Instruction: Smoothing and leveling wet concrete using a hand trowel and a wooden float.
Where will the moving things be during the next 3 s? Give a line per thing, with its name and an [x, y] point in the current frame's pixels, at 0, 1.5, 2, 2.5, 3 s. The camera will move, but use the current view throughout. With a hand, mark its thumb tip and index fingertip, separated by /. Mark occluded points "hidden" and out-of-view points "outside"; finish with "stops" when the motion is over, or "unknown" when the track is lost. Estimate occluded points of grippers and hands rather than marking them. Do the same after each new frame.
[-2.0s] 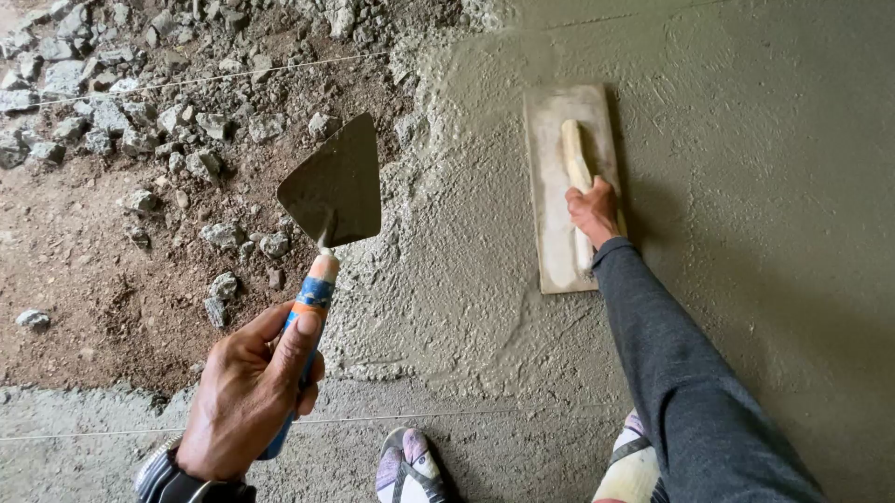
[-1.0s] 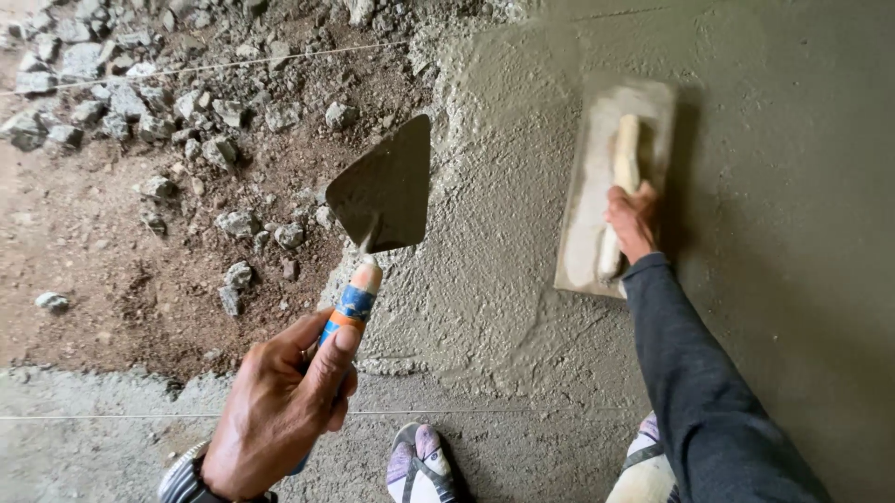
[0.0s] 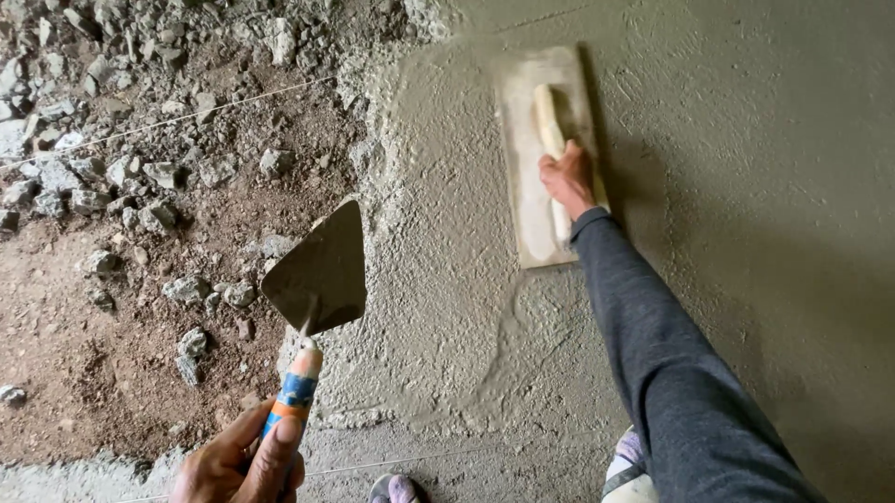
steel trowel with blue and orange handle: [310, 313] [336, 304] [330, 313] [335, 312] [344, 317]
rectangular wooden float: [554, 156] [585, 175] [484, 185] [583, 155] [692, 154]
left hand: [292, 414]/[307, 440] [311, 411]/[321, 443] [302, 422]/[307, 398] [305, 423]/[303, 399] [314, 429]/[317, 401]
right hand: [549, 157]/[552, 157] [583, 174]/[592, 171] [479, 194]/[488, 194] [582, 159]/[582, 156] [686, 149]/[699, 148]

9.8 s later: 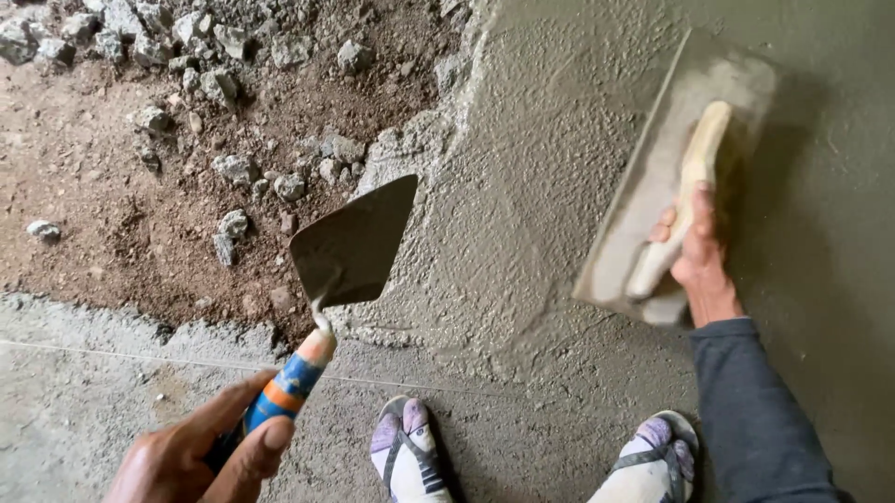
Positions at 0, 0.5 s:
steel trowel with blue and orange handle: [331, 282] [355, 253]
rectangular wooden float: [680, 182] [523, 242]
left hand: [284, 420]/[286, 387] [310, 374]/[321, 355]
right hand: [692, 184]/[674, 199] [518, 260]/[519, 271]

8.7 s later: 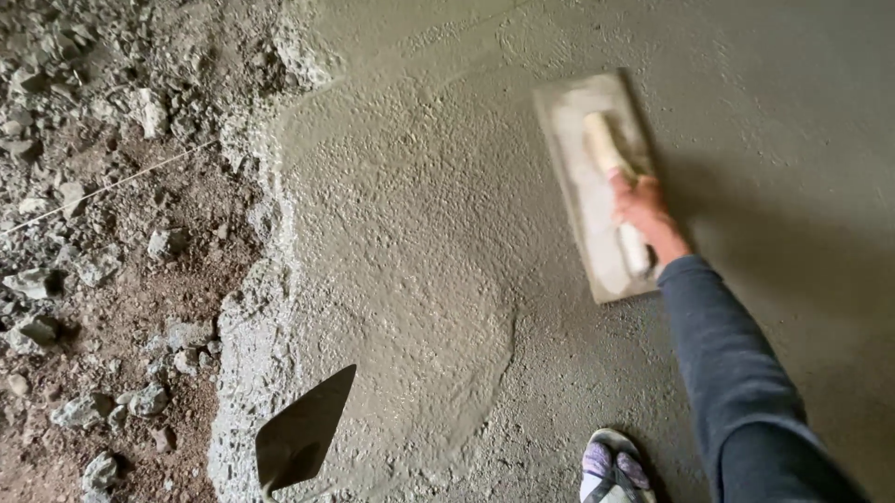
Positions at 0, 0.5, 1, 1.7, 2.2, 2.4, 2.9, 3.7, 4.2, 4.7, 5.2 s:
steel trowel with blue and orange handle: hidden hidden hidden [297, 416] [338, 419] [341, 419] [327, 441] outside outside outside outside
rectangular wooden float: [608, 186] [586, 213] [523, 264] [669, 221] [540, 282] [535, 294] [687, 207] [403, 389] [375, 424] [417, 333] [404, 390]
right hand: [607, 172]/[610, 201] [594, 222]/[590, 238] [527, 273]/[539, 288] [679, 221]/[678, 237] [535, 303]/[547, 300] [540, 304]/[549, 314] [686, 211]/[683, 212] [406, 423]/[409, 409] [381, 442]/[396, 433] [424, 341]/[441, 347] [411, 412]/[434, 394]

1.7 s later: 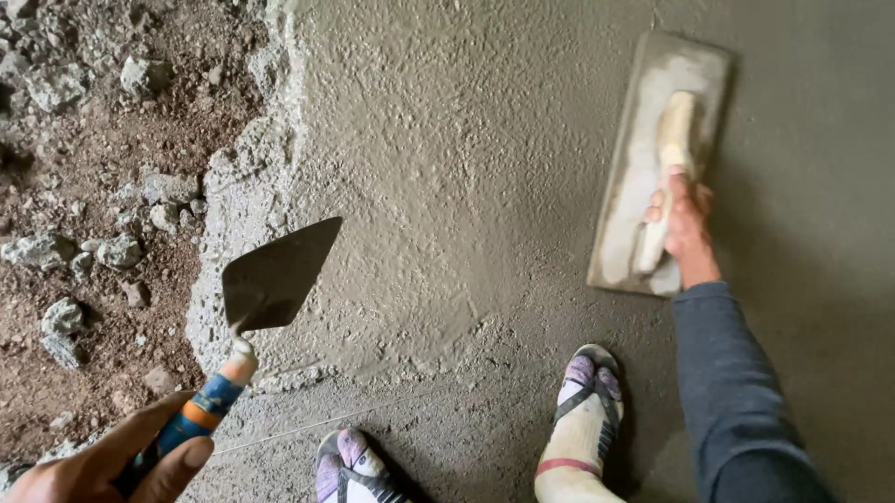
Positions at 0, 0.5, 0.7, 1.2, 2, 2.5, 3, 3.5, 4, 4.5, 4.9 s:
steel trowel with blue and orange handle: [253, 313] [298, 321] [301, 321] [285, 340] [124, 400] [108, 422] [80, 442] [101, 445] [111, 446] [113, 422] [150, 412]
rectangular wooden float: [661, 165] [520, 211] [513, 222] [680, 154] [367, 299] [336, 330] [387, 246] [369, 301] [427, 296] [457, 199] [406, 272]
left hand: [208, 444]/[187, 395] [251, 440]/[232, 397] [253, 440]/[231, 396] [240, 479]/[225, 432] outside outside outside outside outside outside outside
right hand: [672, 166]/[666, 183] [512, 231]/[523, 231] [517, 233]/[524, 243] [679, 157]/[675, 159] [368, 332]/[371, 319] [340, 348]/[356, 341] [394, 255]/[411, 264] [374, 322]/[398, 308] [429, 313]/[442, 301] [472, 224]/[482, 219] [421, 301]/[420, 282]

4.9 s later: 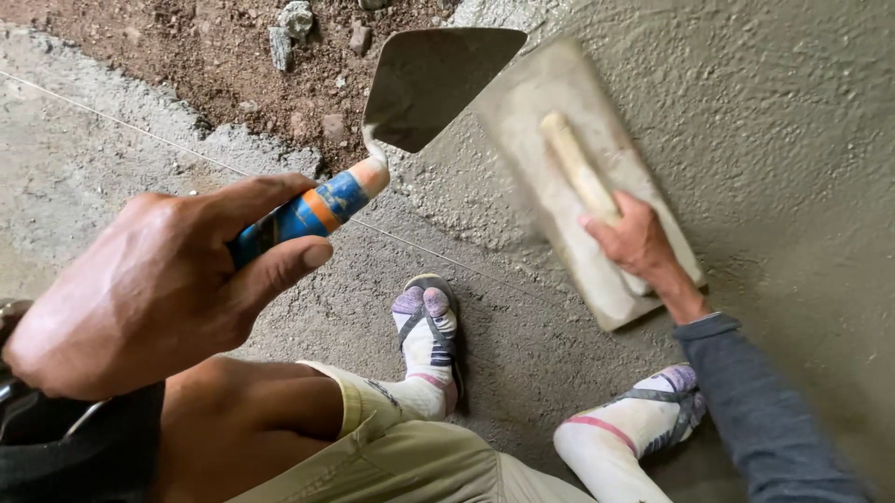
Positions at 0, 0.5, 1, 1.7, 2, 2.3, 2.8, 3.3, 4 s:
steel trowel with blue and orange handle: [386, 120] [389, 129] [393, 108] [344, 109] [296, 177] [285, 140] [313, 79] [261, 92] [268, 114]
rectangular wooden float: [592, 184] [675, 241] [725, 161] [516, 107] [422, 97] [556, 87] [557, 92] [459, 76] [464, 111]
left hand: [319, 252]/[303, 215] [320, 261]/[321, 200] [329, 241]/[323, 199] [291, 266]/[291, 210] [238, 339]/[220, 267] [223, 317]/[207, 245] [260, 232]/[260, 182] [203, 247]/[211, 200] [174, 256]/[171, 188]
right hand: [586, 219]/[594, 203] [683, 270]/[688, 241] [717, 199]/[717, 204] [480, 134]/[494, 128] [402, 121]/[412, 124] [523, 107]/[529, 118] [524, 129]/[527, 131] [409, 107]/[421, 109] [422, 133]/[443, 142]

